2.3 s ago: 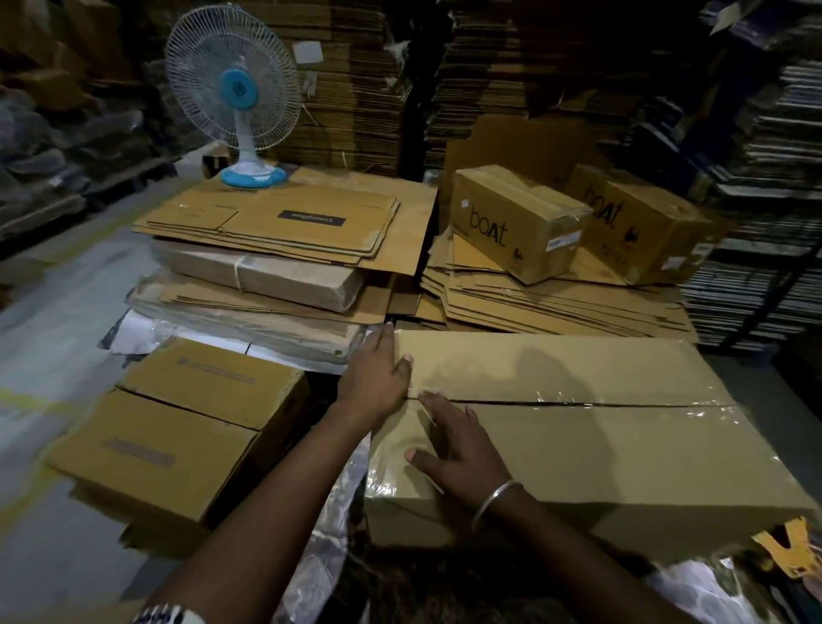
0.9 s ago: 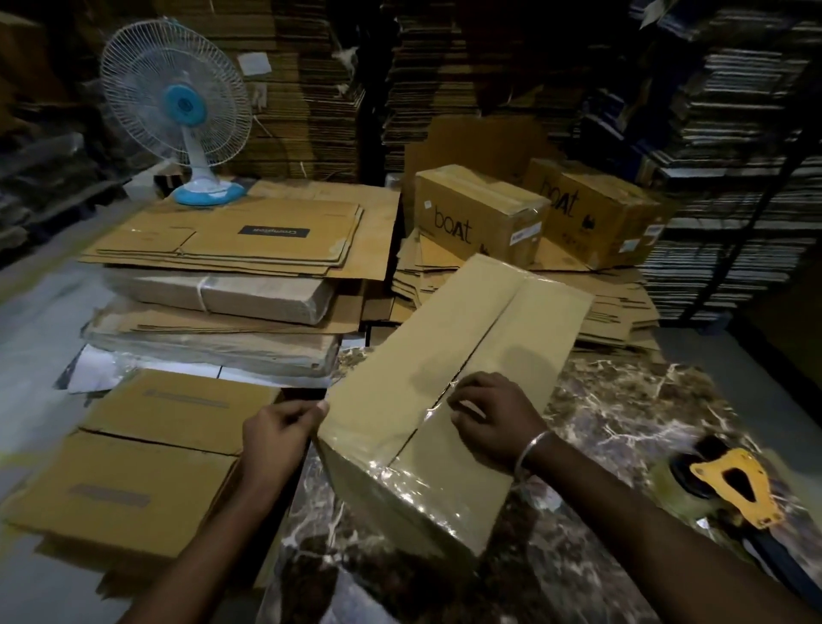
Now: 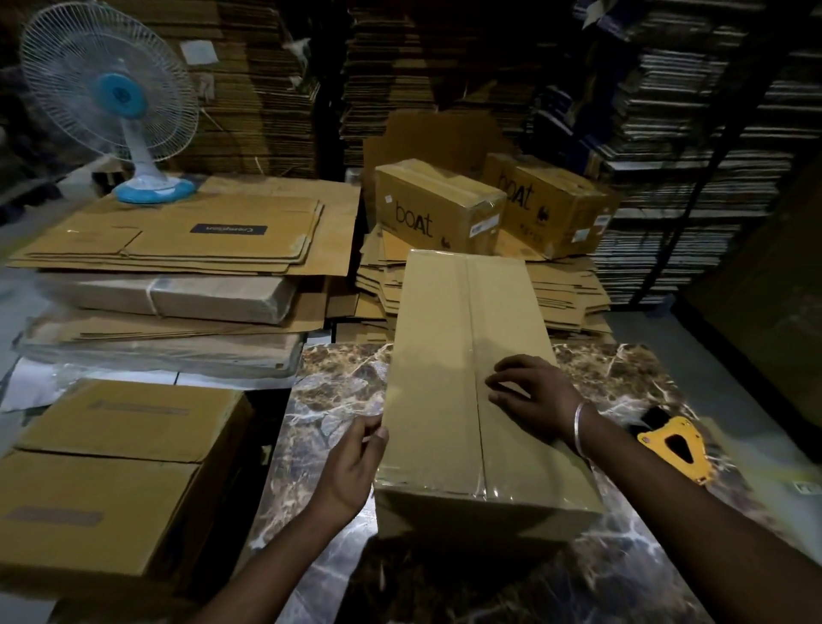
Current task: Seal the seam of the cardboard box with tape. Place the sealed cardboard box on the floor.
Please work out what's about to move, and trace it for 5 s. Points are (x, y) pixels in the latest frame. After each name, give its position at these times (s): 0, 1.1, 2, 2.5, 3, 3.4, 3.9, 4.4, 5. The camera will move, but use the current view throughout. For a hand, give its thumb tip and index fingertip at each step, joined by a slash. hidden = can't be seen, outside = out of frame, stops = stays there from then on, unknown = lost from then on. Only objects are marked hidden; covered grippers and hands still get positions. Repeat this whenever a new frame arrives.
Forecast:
long plain cardboard box: (475, 392) (573, 363) outside outside (795, 472) (794, 486) (817, 480) (808, 485) (808, 485)
left hand: (386, 428)/(390, 427) (549, 339)/(518, 337) outside outside/(803, 419) outside/(768, 477) (813, 526)/(757, 489) (817, 508)/(777, 484) (750, 483)/(736, 467) (403, 618)/(398, 606)
right hand: (493, 395)/(488, 383) (649, 356)/(660, 364) outside outside outside outside outside (756, 486)/(734, 473) (468, 584)/(466, 587)

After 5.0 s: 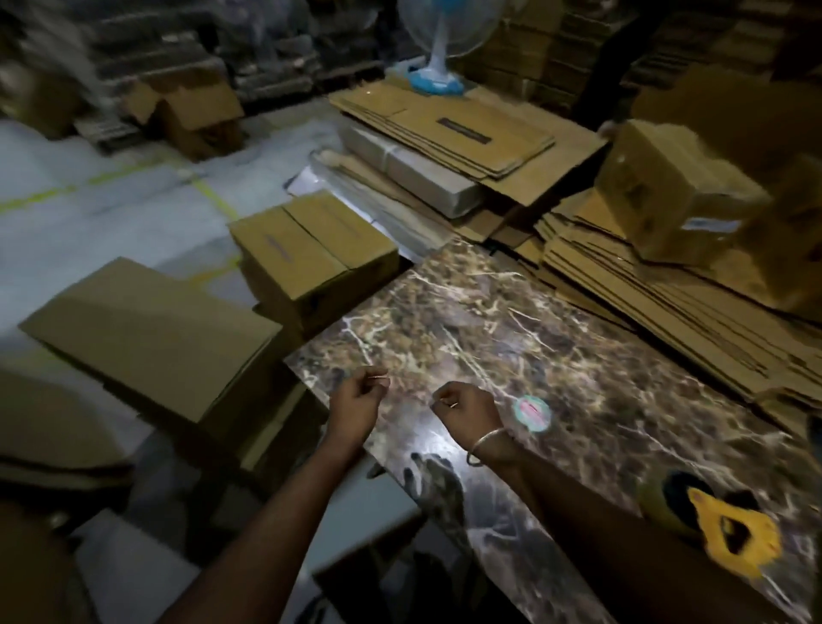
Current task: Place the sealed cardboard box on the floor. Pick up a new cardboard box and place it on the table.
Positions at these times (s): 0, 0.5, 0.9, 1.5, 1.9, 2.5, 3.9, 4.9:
long plain cardboard box: (167, 350) (167, 350) (161, 336) (154, 333) (152, 265) (355, 238) (528, 336) (562, 353)
yellow and black tape dispenser: (726, 530) (726, 530) (726, 530) (726, 530) (726, 530) (726, 530) (726, 530) (736, 460)
left hand: (386, 384)/(388, 376) (255, 339)/(258, 334) (179, 342)/(166, 332) (139, 327)/(86, 358) (107, 242)/(75, 261) (326, 205)/(297, 203) (564, 319)/(558, 293) (596, 344)/(599, 295)
right hand: (435, 409)/(433, 410) (322, 325)/(324, 331) (239, 313)/(261, 313) (198, 306)/(235, 296) (188, 242)/(227, 241) (402, 240)/(431, 252) (562, 351)/(628, 351) unknown

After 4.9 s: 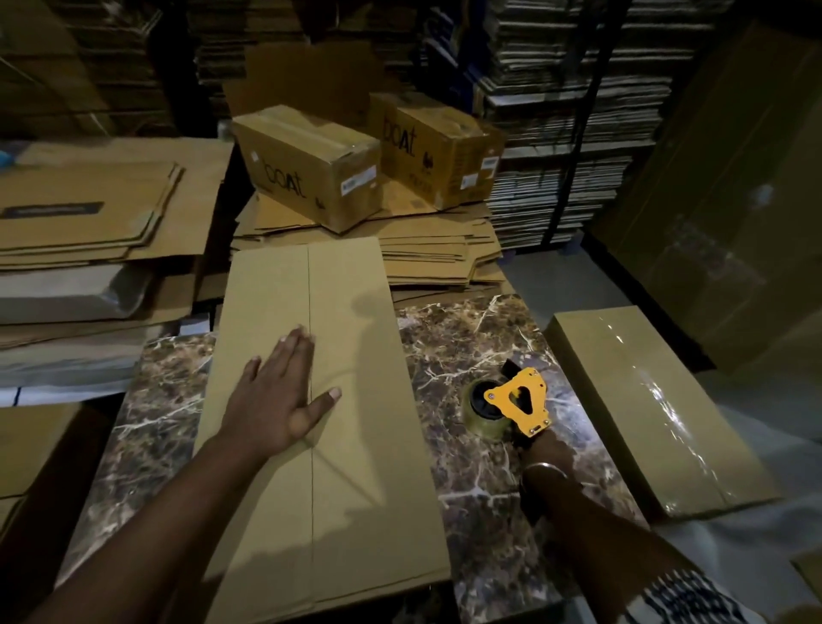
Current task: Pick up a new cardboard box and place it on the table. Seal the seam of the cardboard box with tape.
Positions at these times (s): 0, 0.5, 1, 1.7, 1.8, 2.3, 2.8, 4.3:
long plain cardboard box: (315, 431) (314, 427) (312, 429) (307, 437) (307, 437) (307, 437) (307, 437) (307, 371)
yellow and black tape dispenser: (470, 361) (468, 334) (373, 263) (325, 309) (318, 312) (308, 312) (314, 311) (302, 237)
left hand: (336, 389)/(306, 333) (330, 388)/(317, 337) (335, 395)/(320, 345) (247, 309)/(306, 325) (245, 305)/(306, 322) (284, 327)/(313, 329) (297, 334)/(303, 336) (306, 225)/(305, 235)

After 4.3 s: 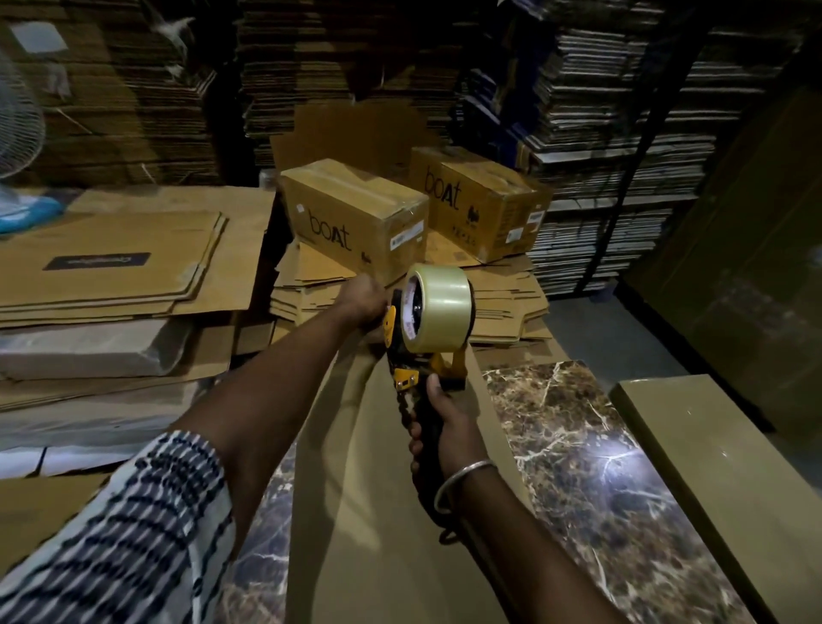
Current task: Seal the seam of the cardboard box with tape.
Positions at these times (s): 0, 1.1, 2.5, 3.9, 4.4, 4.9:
long plain cardboard box: (392, 476) (394, 475) (420, 508) (408, 473) (411, 482) (407, 444)
yellow and black tape dispenser: (428, 347) (405, 337) (422, 385) (428, 423) (435, 469) (431, 429)
left hand: (381, 298)/(382, 311) (377, 320)/(374, 327) (392, 349)/(401, 318) (390, 377)/(398, 337) (404, 408)/(412, 371) (396, 387)/(409, 353)
right hand: (425, 374)/(410, 417) (405, 354)/(397, 400) (430, 405)/(427, 464) (439, 445)/(446, 513) (447, 496)/(450, 571) (441, 450)/(449, 515)

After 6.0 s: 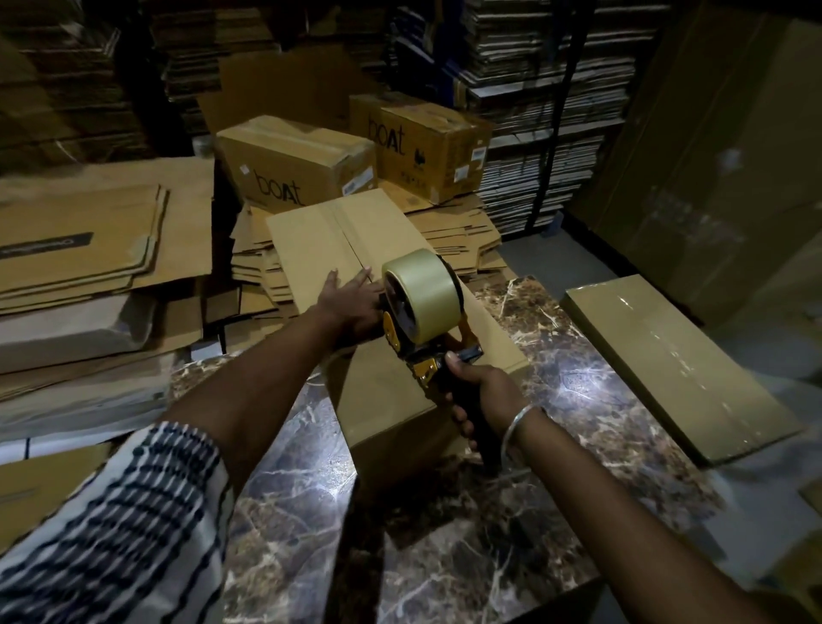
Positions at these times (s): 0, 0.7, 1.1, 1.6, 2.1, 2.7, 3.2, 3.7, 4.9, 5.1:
long plain cardboard box: (383, 328) (381, 322) (375, 313) (371, 308) (373, 313) (374, 320) (377, 314) (381, 311) (385, 310) (387, 313)
yellow and black tape dispenser: (428, 335) (445, 350) (436, 333) (473, 391) (486, 409) (493, 441) (472, 421) (495, 444) (538, 438) (554, 423)
left hand: (398, 317)/(400, 285) (407, 328)/(416, 307) (390, 314)/(396, 296) (403, 307)/(413, 290) (436, 347)/(445, 318) (435, 350)/(451, 324) (435, 350)/(461, 337) (452, 371)/(466, 358) (451, 376)/(455, 378) (455, 381)/(458, 369)
right hand: (444, 352)/(450, 404) (460, 384)/(450, 410) (452, 360)/(440, 387) (489, 433)/(489, 472) (503, 455)/(504, 495) (517, 498)/(514, 526) (491, 468)/(495, 487) (511, 492)/(510, 503) (549, 483)/(531, 503) (562, 464)/(539, 482)

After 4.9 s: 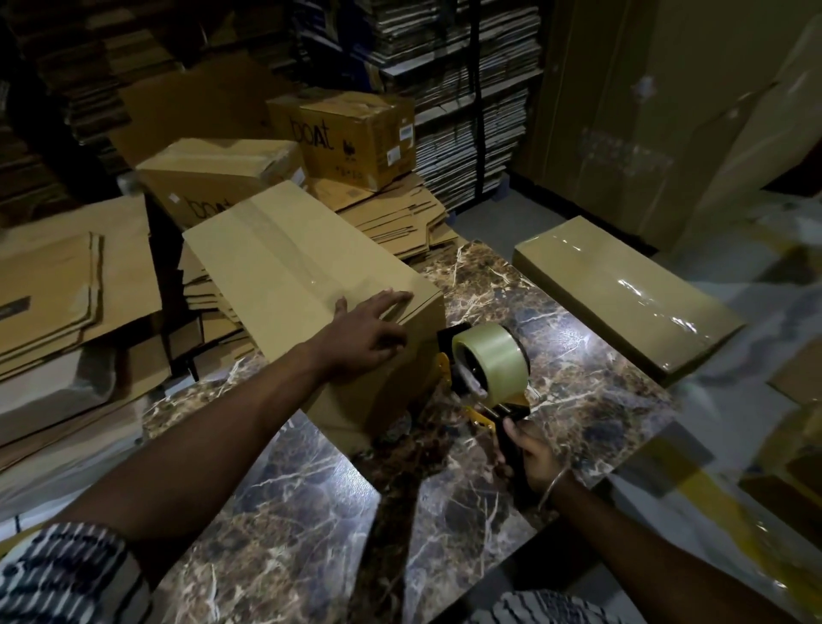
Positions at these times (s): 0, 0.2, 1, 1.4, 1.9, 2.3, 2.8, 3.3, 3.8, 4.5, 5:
long plain cardboard box: (321, 302) (325, 304) (327, 303) (327, 313) (321, 354) (298, 379) (325, 363) (376, 334) (377, 309) stops
yellow and black tape dispenser: (488, 386) (500, 369) (509, 336) (499, 291) (399, 268) (330, 301) (322, 307) (325, 312) (250, 343) stops
left hand: (399, 350)/(404, 350) (403, 353)/(405, 342) (409, 347)/(407, 272) (411, 358)/(410, 281) (363, 445)/(402, 374) (358, 461)/(353, 415) (369, 433)/(292, 460) (346, 429)/(301, 458) (306, 423)/(288, 419) (188, 411)/(220, 414) (207, 404)/(239, 399)
right hand: (500, 424)/(496, 448) (509, 404)/(501, 427) (513, 373)/(498, 399) (502, 334)/(479, 351) (415, 298)/(401, 347) (352, 320)/(339, 375) (353, 332)/(345, 385) (359, 332)/(347, 386) (295, 362)/(303, 414) stops

